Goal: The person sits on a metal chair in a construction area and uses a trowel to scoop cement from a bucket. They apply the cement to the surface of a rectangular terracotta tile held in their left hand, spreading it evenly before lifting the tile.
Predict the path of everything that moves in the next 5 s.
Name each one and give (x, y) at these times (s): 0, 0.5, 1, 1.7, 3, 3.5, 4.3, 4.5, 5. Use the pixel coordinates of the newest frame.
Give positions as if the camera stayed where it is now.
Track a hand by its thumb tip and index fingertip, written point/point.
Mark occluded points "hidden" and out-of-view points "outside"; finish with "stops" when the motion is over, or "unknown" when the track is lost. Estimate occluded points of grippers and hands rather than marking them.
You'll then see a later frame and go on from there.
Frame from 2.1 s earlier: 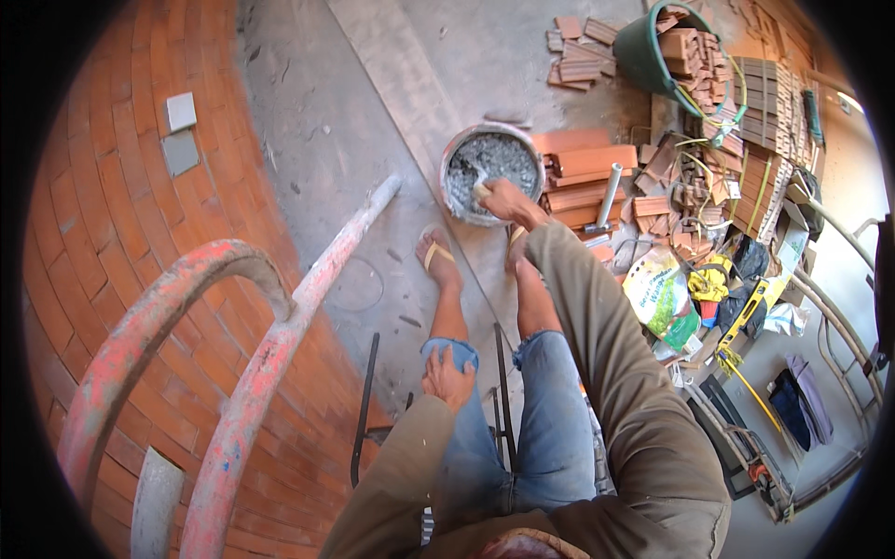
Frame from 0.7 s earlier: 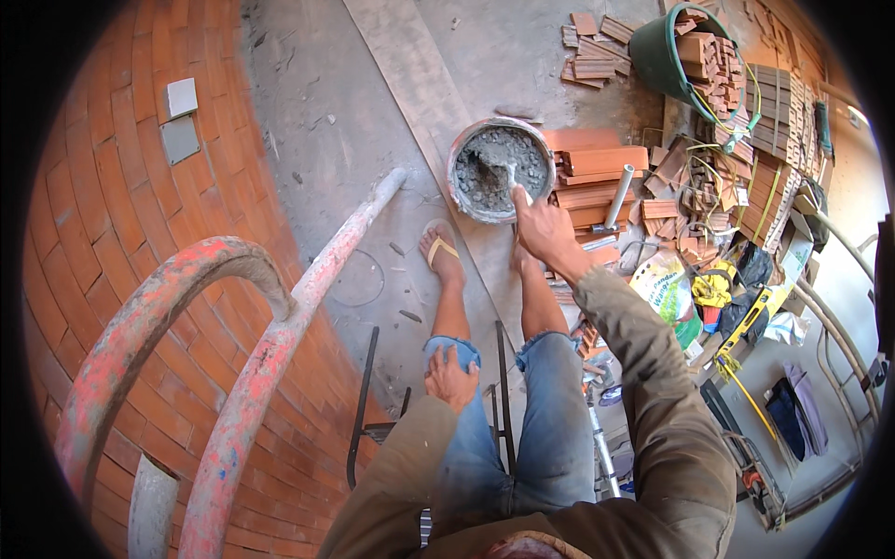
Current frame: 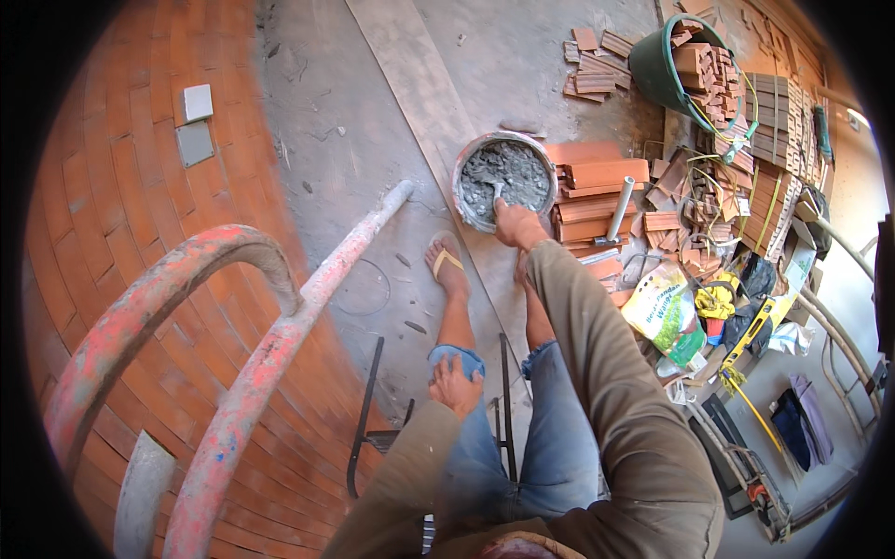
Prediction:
wooden-handled trowel: (496, 193) (496, 206) (505, 218) (507, 193) (522, 207) (488, 168) (502, 198) (508, 214) (503, 219)
right hand: (503, 224)/(504, 210) (510, 233)/(510, 222) (516, 245)/(517, 231) (508, 214)/(517, 207) (528, 236)/(532, 226) (492, 200)/(498, 194) (506, 221)/(513, 219) (513, 244)/(521, 228) (510, 256)/(513, 232)

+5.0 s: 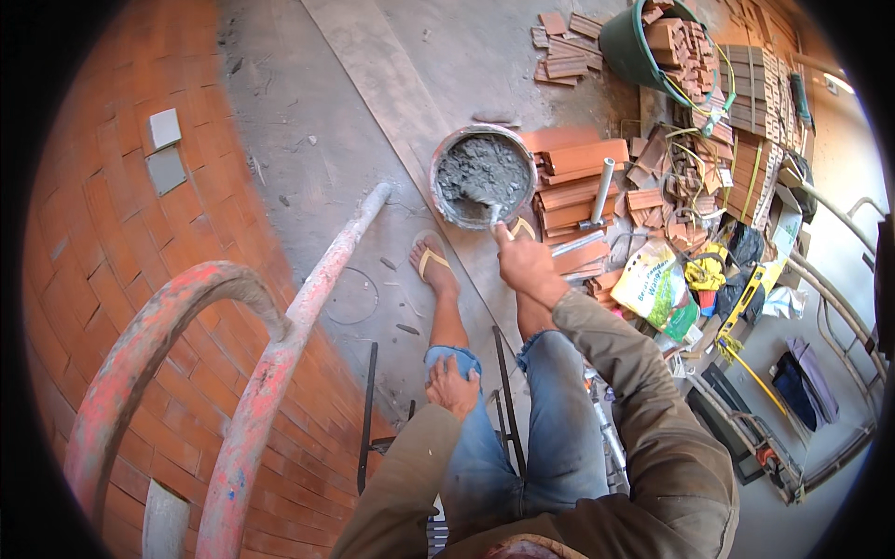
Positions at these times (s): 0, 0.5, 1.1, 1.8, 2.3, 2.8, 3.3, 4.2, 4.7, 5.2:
wooden-handled trowel: (494, 211) (498, 216) (487, 208) (482, 202) (480, 212) (480, 212) (480, 212) (480, 212) (480, 212) (471, 205)
white-handled hammer: (601, 194) (601, 194) (601, 194) (601, 194) (606, 213) (591, 264) stops
rectangular terracotta tile: (586, 155) (586, 155) (586, 155) (586, 155) (586, 155) (586, 155) (592, 158) (606, 213) (518, 315) (446, 336)
left hand: (472, 373)/(451, 355) (469, 373)/(448, 355) (469, 375)/(448, 358) (472, 372)/(451, 355) (471, 373)/(450, 355) (468, 365)/(446, 346) (465, 368)/(445, 350) (498, 321)/(477, 302) (467, 338)/(505, 340) (448, 362)/(457, 364)
right hand: (503, 248)/(505, 223) (501, 253)/(502, 233) (495, 243)/(497, 216) (474, 227)/(482, 213) (613, 180)/(612, 168) (595, 314)/(602, 303) (597, 159)/(628, 161) (620, 237)/(630, 235) (557, 267)/(549, 261) (473, 231)/(484, 210)

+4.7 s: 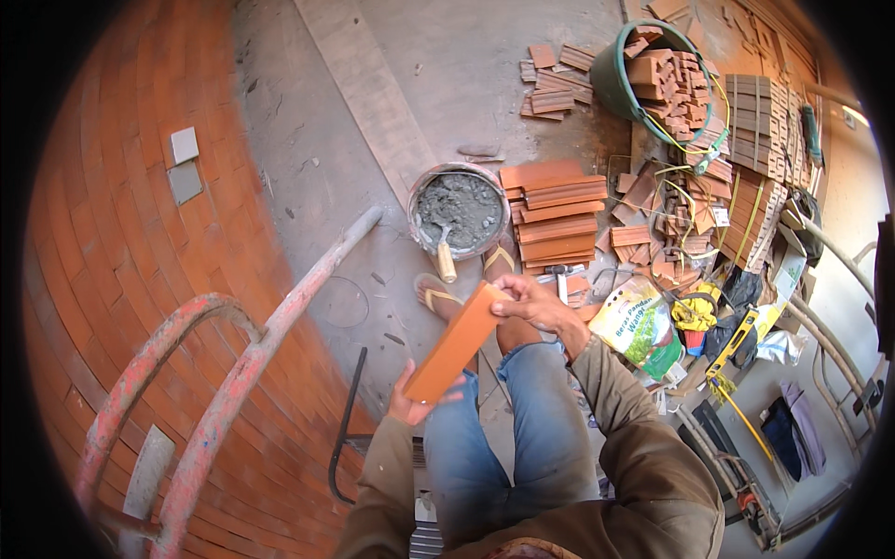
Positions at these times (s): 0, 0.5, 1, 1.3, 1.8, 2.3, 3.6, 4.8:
wooden-handled trowel: (443, 245) (441, 236) (476, 241) (482, 241) (489, 269) (476, 272) (487, 271) (472, 264)
rectangular terracotta tile: (456, 344) (408, 353) (433, 366) (433, 342) (445, 291) (447, 294) (443, 272) (537, 227)
left hand: (414, 359)/(452, 364) (406, 376)/(417, 379) (429, 386)/(433, 382) (429, 360)/(437, 355) (436, 307)/(448, 306) (434, 298)/(443, 297) (433, 285)/(437, 284) (524, 228)/(518, 236)
right hand: (492, 305)/(489, 298) (440, 260)/(453, 240) (484, 262)/(495, 253) (486, 262)/(498, 255) (490, 318)/(503, 301) (494, 311)/(497, 293) (493, 311)/(500, 296) (483, 337)/(488, 333)

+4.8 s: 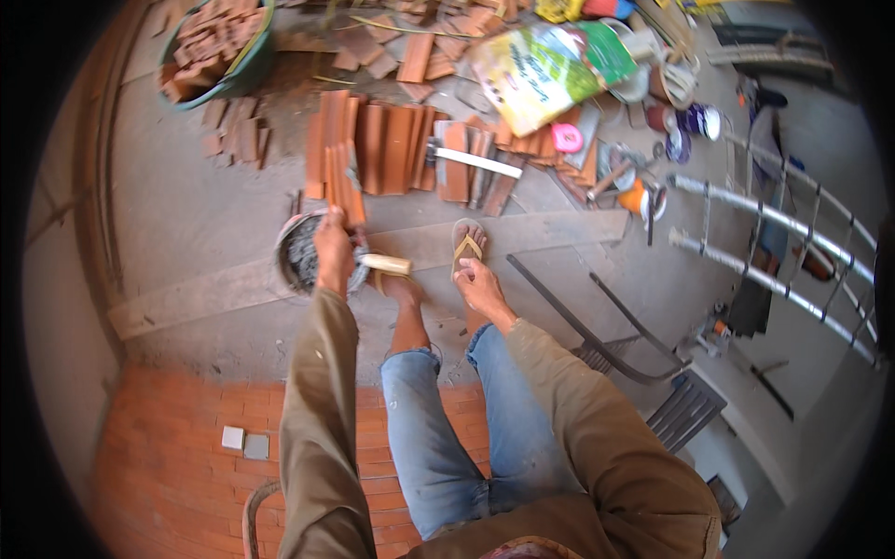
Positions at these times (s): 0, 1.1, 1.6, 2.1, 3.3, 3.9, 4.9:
rectangular terracotta tile: (345, 186) (387, 136) stops
left hand: (334, 207)/(345, 211) (424, 265)/(412, 251) (432, 382)/(393, 364) (445, 374)/(416, 368) (419, 347)/(396, 340) (397, 339)/(370, 333) (418, 315)/(402, 315)
right hand: (455, 274)/(461, 262) (555, 234)/(554, 231) (554, 232)/(553, 230) (553, 225)/(550, 221) (461, 143)/(465, 136) (351, 17)/(360, 0) outside

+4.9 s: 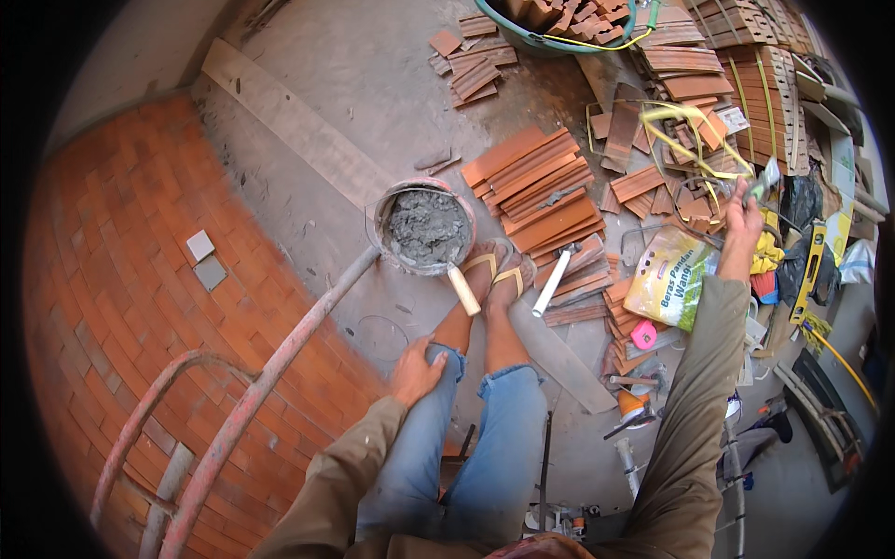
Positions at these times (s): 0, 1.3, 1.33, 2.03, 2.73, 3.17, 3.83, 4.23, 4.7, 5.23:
wooden-handled trowel: (453, 271) (393, 274) (389, 275) (380, 271) (369, 266) (375, 260) (400, 265) stops
green-handled putty knife: (762, 183) (477, 276) (471, 276) (469, 281) (470, 278) (429, 285) (411, 296) (415, 290) (417, 269) (413, 295)
left hand: (447, 352)/(433, 334) (394, 313)/(393, 312) (394, 312)/(393, 311) (388, 303)/(387, 304) (377, 297)/(376, 297) (381, 293)/(379, 295) (410, 298)/(394, 289) (413, 303)/(401, 293) (407, 311)/(402, 304) (404, 310)/(392, 299)
right hand: (750, 194)/(742, 181) (473, 299)/(482, 293) (465, 300)/(475, 295) (472, 305)/(484, 301) (491, 287)/(498, 278) (437, 297)/(446, 294) (430, 324)/(440, 300) (424, 312)/(434, 298) (424, 279)/(434, 272) (429, 311)/(437, 296)

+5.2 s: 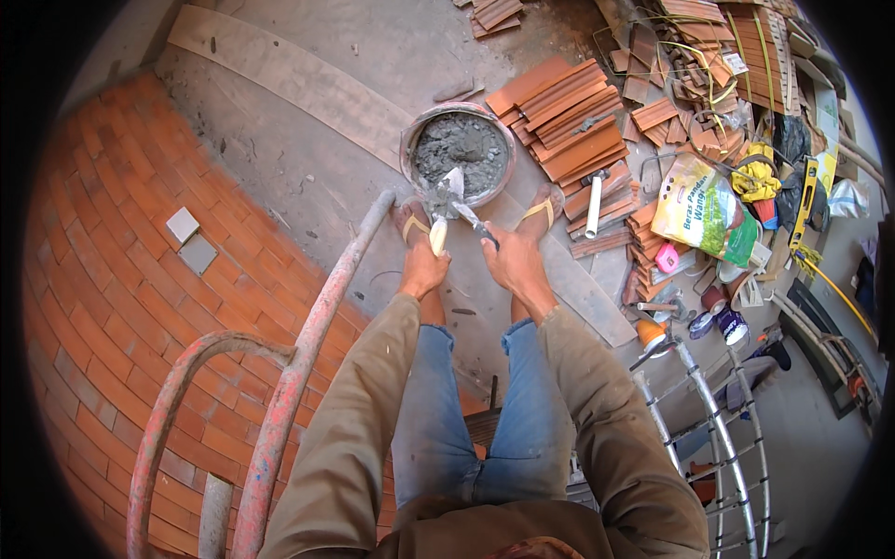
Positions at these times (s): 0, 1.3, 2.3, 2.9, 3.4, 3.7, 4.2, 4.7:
wooden-handled trowel: (443, 205) (453, 199) (447, 197) (453, 196) (449, 186) (458, 197) (458, 203) (461, 206)
green-handled putty knife: (475, 222) (446, 214) (504, 199) (499, 209) (479, 215) (492, 211) (494, 207) (501, 189)
left hand: (445, 251)/(429, 241) (445, 251)/(430, 242) (429, 245)/(420, 232) (425, 238)/(420, 231) (436, 230)/(433, 227) (436, 241)/(430, 233) (437, 244)/(428, 229) (420, 231)/(420, 216)
right hand: (488, 241)/(491, 226) (450, 234)/(455, 229) (537, 215)/(528, 197) (531, 223)/(518, 204) (496, 236)/(497, 215) (513, 230)/(512, 211) (515, 229)/(514, 207) (534, 199)/(520, 185)

